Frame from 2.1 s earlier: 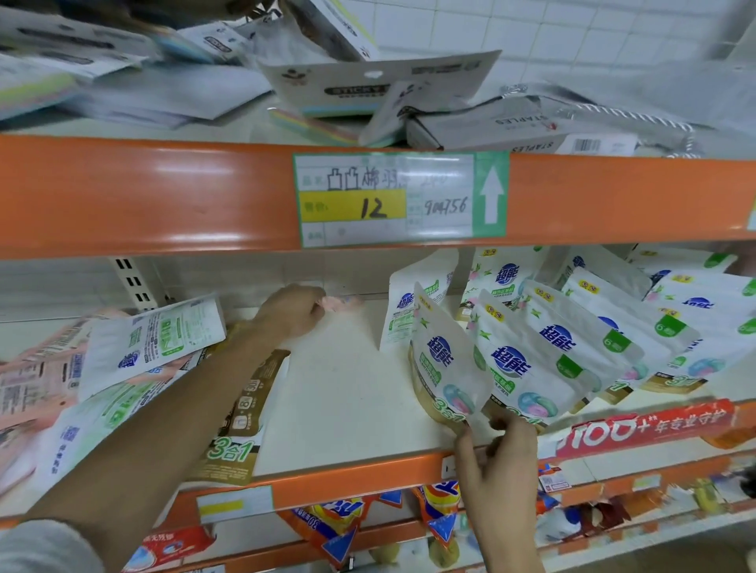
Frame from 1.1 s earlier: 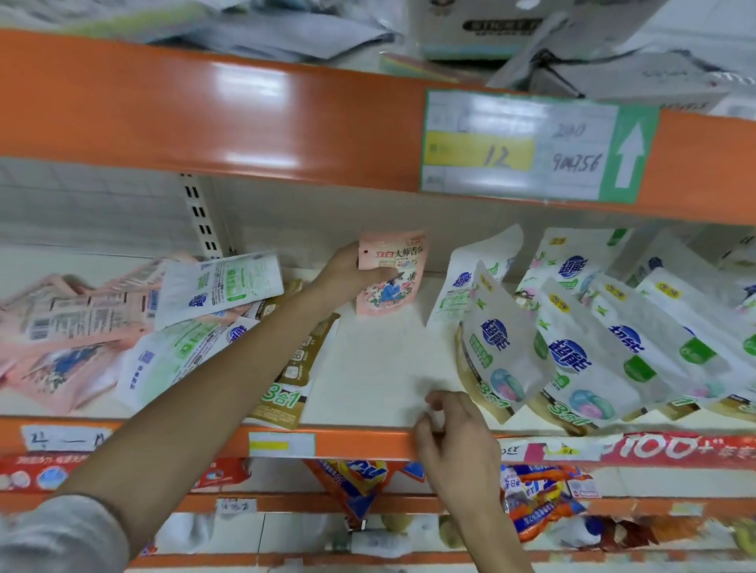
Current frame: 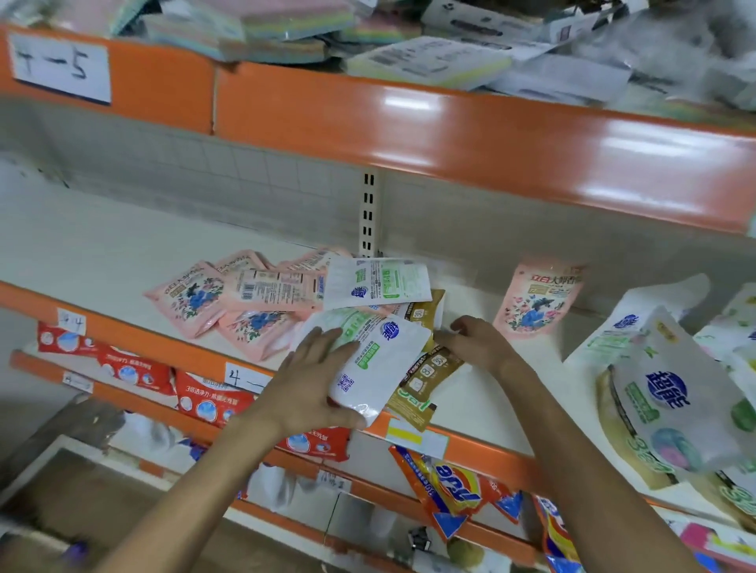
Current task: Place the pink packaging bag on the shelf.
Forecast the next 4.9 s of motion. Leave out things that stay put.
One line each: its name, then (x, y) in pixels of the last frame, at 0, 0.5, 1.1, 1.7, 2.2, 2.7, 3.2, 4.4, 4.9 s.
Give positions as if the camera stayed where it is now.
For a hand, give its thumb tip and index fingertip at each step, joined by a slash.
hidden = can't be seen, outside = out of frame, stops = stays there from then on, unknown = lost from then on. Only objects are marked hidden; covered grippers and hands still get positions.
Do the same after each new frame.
white and gold detergent pouch: (428, 370) (444, 380) (501, 392) (593, 379) (589, 386) (598, 376) (604, 376) stops
white and gold detergent pouch: (364, 354) (363, 354) (362, 355) (355, 328) (342, 249) (541, 331) (558, 355) (549, 364) (549, 364)
white and gold detergent pouch: (411, 408) (411, 408) (411, 408) (411, 408) (411, 408) (411, 408) (411, 408) (388, 360) (374, 340)
pink detergent pouch: (274, 288) (274, 288) (274, 288) (274, 288) (274, 288) (274, 288) (274, 288) (274, 288) (299, 299)
left hand: (367, 426)/(355, 338) (347, 406)/(345, 334) (320, 387)/(335, 354) (324, 340)/(325, 319) (327, 283)/(316, 302) (509, 353)/(499, 358) (543, 396)/(527, 377) (372, 341)/(378, 294) (300, 323)/(295, 282)
right hand: (431, 331)/(449, 338) (455, 356)/(467, 369) (521, 394)/(525, 398) (601, 423)/(620, 450) (599, 454)/(609, 464) (582, 422)/(602, 444) (578, 442)/(603, 455) (391, 420)/(395, 381) (399, 382)/(403, 351)

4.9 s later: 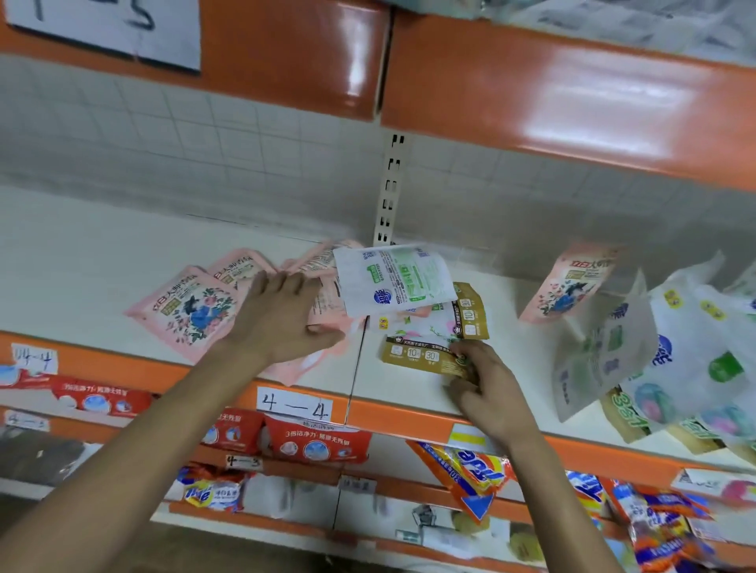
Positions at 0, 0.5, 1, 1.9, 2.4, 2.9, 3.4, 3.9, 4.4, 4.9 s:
white and gold detergent pouch: (395, 279) (395, 279) (395, 279) (395, 279) (395, 279) (395, 279) (395, 279) (420, 283) (421, 283) (442, 269)
white and gold detergent pouch: (425, 343) (422, 325) hidden hidden hidden (494, 327) stops
pink detergent pouch: (317, 301) (314, 294) (396, 318) (483, 321) (533, 305) (569, 321) stops
left hand: (341, 333)/(317, 284) (335, 314)/(292, 271) (411, 335)/(376, 297) (483, 308)/(486, 298) (528, 301)/(530, 292) (562, 328)/(556, 315) (544, 341)/(542, 309) (390, 271)/(381, 258) (408, 352)/(410, 282) (421, 288)/(411, 290)
right hand: (455, 384)/(448, 350) (440, 350)/(434, 324) (428, 337)/(431, 325) (486, 359)/(492, 338) (494, 395)/(484, 378) (496, 396)/(484, 381) (496, 397)/(486, 385) (495, 399)/(485, 386) (485, 394)/(481, 385) (486, 396)/(481, 384)

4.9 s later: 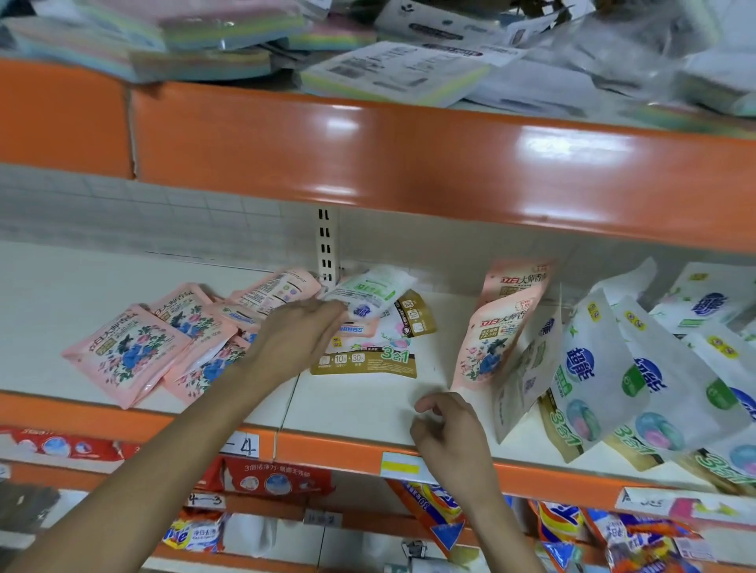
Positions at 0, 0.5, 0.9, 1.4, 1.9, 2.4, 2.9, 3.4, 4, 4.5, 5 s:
white and gold detergent pouch: (369, 294) (374, 318) (372, 348) (369, 354) (376, 267) (446, 269) (469, 278) stops
white and gold detergent pouch: (406, 317) (406, 317) (406, 317) (406, 317) (406, 317) (409, 314) (411, 312) (414, 310) (370, 278) (310, 317) (329, 337)
pink detergent pouch: hidden hidden hidden (383, 303) (383, 303) (383, 303) (383, 303) (383, 303) (341, 291) (220, 369) (131, 381)
left hand: (342, 315)/(338, 317) (387, 269)/(382, 274) (389, 304)/(390, 312) (345, 376)/(355, 335) (363, 266)/(366, 272) (439, 265)/(426, 286) (462, 299)/(452, 309) (426, 325)/(409, 289) (340, 292)/(348, 277) (302, 316)/(302, 311) (272, 342)/(287, 326)
right hand: (418, 422)/(413, 409) (402, 397)/(426, 360) (404, 378)/(411, 358) (418, 389)/(412, 386) (416, 413)/(415, 395) (419, 416)/(415, 398) (417, 417)/(414, 399) (418, 417)/(414, 402) (412, 421)/(409, 412) (337, 378)/(349, 325) (387, 354)/(378, 344)

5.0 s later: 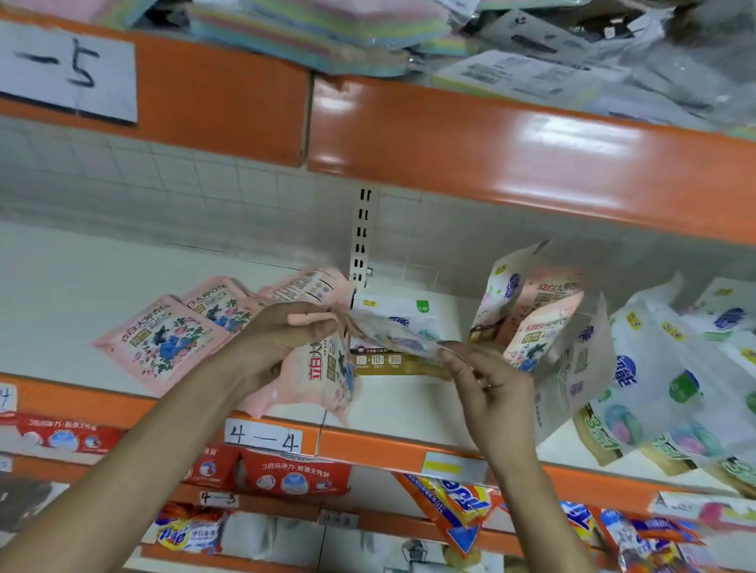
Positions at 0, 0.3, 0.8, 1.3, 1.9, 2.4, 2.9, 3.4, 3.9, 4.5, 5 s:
white and gold detergent pouch: (396, 321) (396, 321) (396, 321) (396, 321) (396, 321) (396, 321) (396, 321) (418, 321) (413, 319) (425, 302) (440, 267)
white and gold detergent pouch: (396, 334) (473, 366) (483, 376) (471, 374) (473, 378) (474, 380) (477, 380) (470, 379) (494, 379) stops
pink detergent pouch: (321, 364) (341, 364) (410, 384) (426, 375) (409, 373) (406, 381) stops
left hand: (345, 337)/(343, 323) (361, 340)/(374, 312) (396, 333)/(400, 326) (399, 319)/(403, 327) (386, 378)/(386, 359) (375, 401)/(394, 366) (362, 331)/(353, 343) (386, 336)/(366, 326) (392, 330)/(370, 319) (386, 313)/(395, 301) (400, 268)/(398, 263)
right hand: (446, 354)/(436, 343) (518, 349)/(507, 328) (529, 364)/(527, 360) (512, 359)/(514, 360) (526, 376)/(525, 352) (522, 381)/(525, 349) (518, 383)/(528, 343) (499, 385)/(494, 356) (475, 392)/(465, 363) (442, 393)/(433, 367) (452, 382)/(442, 357)

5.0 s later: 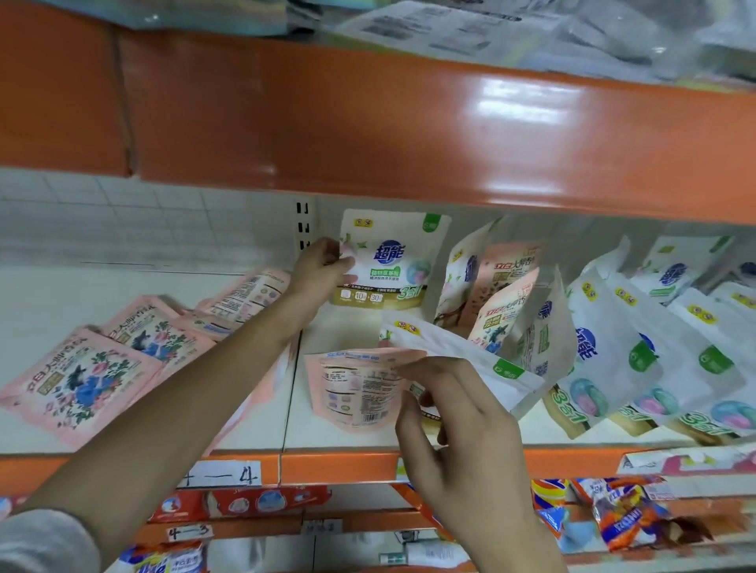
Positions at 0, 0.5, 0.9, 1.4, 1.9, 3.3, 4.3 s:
pink detergent pouch: (190, 416) (190, 416) (190, 416) (190, 416) (190, 416) (25, 385) (11, 429)
pink detergent pouch: (256, 350) (256, 350) (256, 350) (256, 350) (256, 350) (194, 352) (190, 375)
left hand: (350, 263)/(346, 259) (350, 277)/(348, 265) (332, 281)/(328, 263) (237, 406)/(202, 369) (235, 413)/(203, 372) (61, 409)/(76, 358) (47, 436)/(73, 400)
right hand: (409, 395)/(396, 367) (397, 392)/(382, 365) (366, 408)/(349, 367) (303, 526)/(285, 492) (263, 572)/(239, 533) (204, 351)/(236, 324) (208, 366)/(224, 389)

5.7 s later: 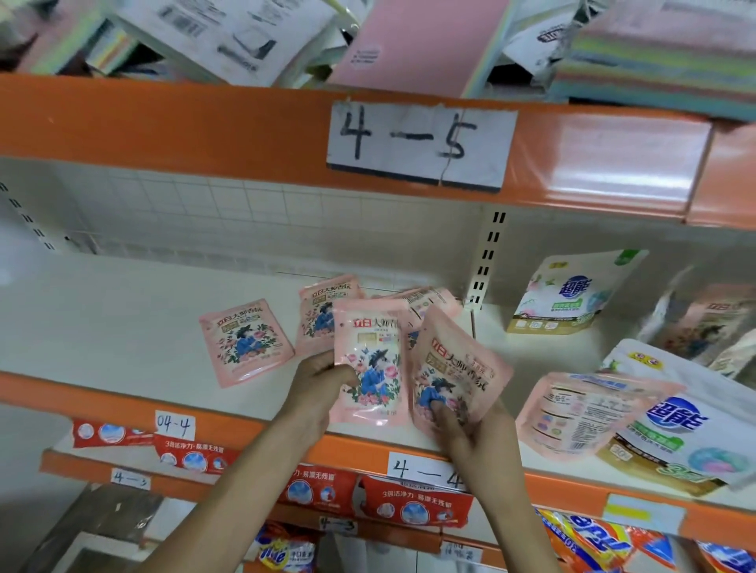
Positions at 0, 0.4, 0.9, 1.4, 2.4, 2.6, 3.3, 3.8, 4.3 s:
pink detergent pouch: (456, 373) (451, 366) (455, 360) (457, 360) (455, 361) (453, 360) (455, 359) (466, 355) (465, 362)
pink detergent pouch: (246, 341) (246, 341) (246, 341) (244, 330) (240, 330) (246, 342) (233, 318) (242, 304) (225, 303)
left hand: (358, 385)/(368, 360) (361, 383)/(363, 357) (356, 394)/(355, 360) (230, 348)/(236, 338) (259, 357)/(251, 332) (262, 367)/(256, 338) (250, 345)/(242, 339) (261, 332)/(246, 310) (281, 383)/(290, 376)
right hand: (437, 404)/(447, 380) (442, 392)/(449, 373) (442, 396)/(451, 380) (443, 400)/(453, 385) (440, 400)/(451, 385) (441, 397)/(452, 381) (444, 406)/(455, 386) (452, 400)/(464, 386) (449, 403)/(467, 388)

